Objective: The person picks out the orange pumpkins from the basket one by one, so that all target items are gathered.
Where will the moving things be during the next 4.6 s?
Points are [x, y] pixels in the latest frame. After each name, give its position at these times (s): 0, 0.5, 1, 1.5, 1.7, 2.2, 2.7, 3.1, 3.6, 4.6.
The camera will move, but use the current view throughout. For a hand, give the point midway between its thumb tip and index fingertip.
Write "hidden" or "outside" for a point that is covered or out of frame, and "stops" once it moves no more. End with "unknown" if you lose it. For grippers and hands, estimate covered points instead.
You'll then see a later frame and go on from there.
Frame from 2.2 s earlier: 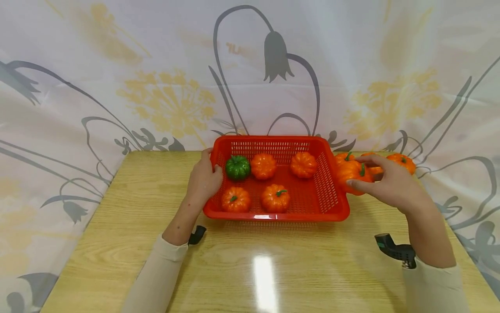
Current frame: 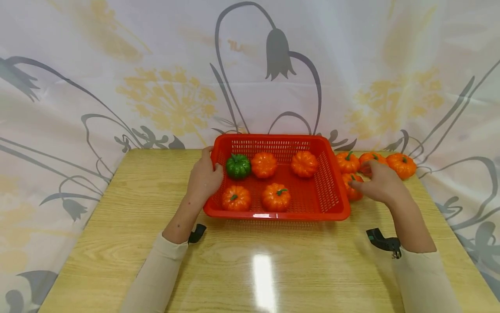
small orange pumpkin: [276, 197] [276, 197] [276, 197] [276, 197] [276, 197] [275, 196] [277, 194] [281, 192] [292, 190] [339, 185]
right hand: [355, 174] [337, 173] [308, 183] [287, 186] [280, 187] [272, 192] [273, 192] [277, 190] [288, 188] [333, 181]

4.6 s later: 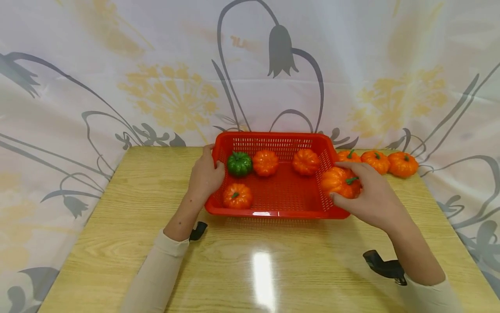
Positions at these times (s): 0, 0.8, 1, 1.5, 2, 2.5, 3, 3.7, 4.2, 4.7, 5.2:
small orange pumpkin: [341, 183] [381, 180] [384, 180] [386, 181] [384, 184] stops
right hand: [335, 179] [376, 176] [381, 175] [384, 176] [384, 180] [384, 181] [377, 170] [351, 162] [327, 161] [312, 160] [304, 160]

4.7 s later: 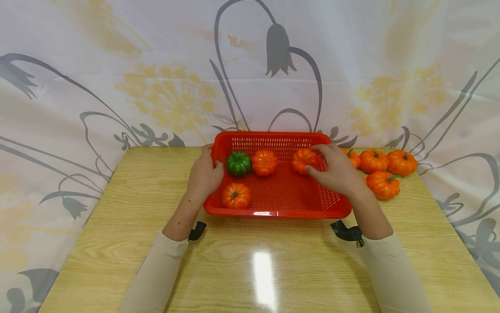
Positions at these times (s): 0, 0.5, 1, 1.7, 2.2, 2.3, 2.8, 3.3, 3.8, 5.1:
small orange pumpkin: [305, 161] [305, 161] [303, 162] [301, 168] [303, 172] [304, 173] [304, 175] [305, 176] [309, 174] [355, 174]
right hand: [311, 159] [303, 159] [302, 165] [300, 171] [302, 167] [302, 168] [303, 173] [305, 173] [312, 172] [358, 173]

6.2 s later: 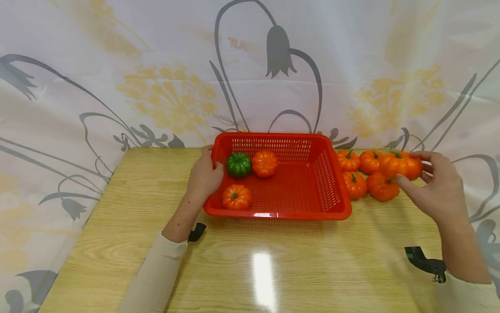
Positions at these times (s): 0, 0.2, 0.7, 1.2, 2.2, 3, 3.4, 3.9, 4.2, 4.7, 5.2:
small orange pumpkin: [400, 167] [406, 167] [419, 171] [424, 177] [413, 186] stops
right hand: [406, 165] [412, 165] [424, 169] [427, 176] [417, 184] [409, 172] [377, 173] [328, 183] [308, 187] [289, 188] [260, 188]

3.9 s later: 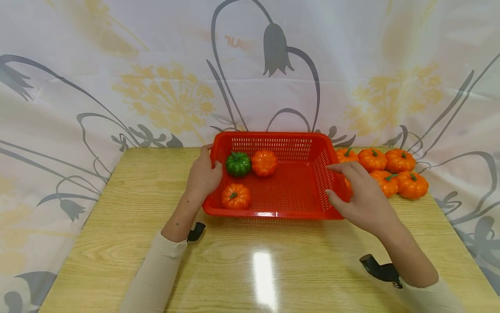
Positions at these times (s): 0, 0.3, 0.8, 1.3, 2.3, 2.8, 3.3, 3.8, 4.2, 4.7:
small orange pumpkin: [236, 197] [236, 197] [236, 197] [236, 197] [235, 197] [240, 196] [248, 194] [262, 186] [276, 179] [296, 169]
right hand: [328, 181] [308, 186] [289, 186] [260, 187] [236, 197] [242, 195] [248, 190] [262, 183] [277, 177] [297, 169]

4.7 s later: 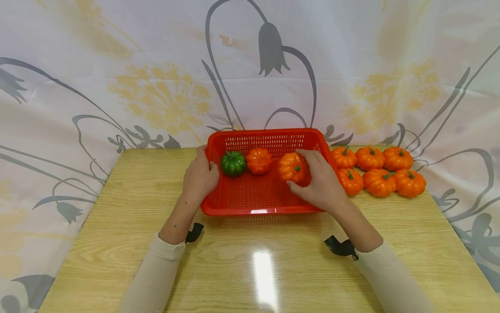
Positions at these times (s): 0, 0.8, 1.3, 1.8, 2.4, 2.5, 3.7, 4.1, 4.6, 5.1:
small orange pumpkin: [293, 169] [327, 173] [347, 182] [353, 184] [359, 198] [358, 200] [351, 210] stops
right hand: [294, 168] [329, 173] [349, 181] [358, 183] [359, 195] [358, 197] [353, 211] [354, 201] [339, 191] [320, 181]

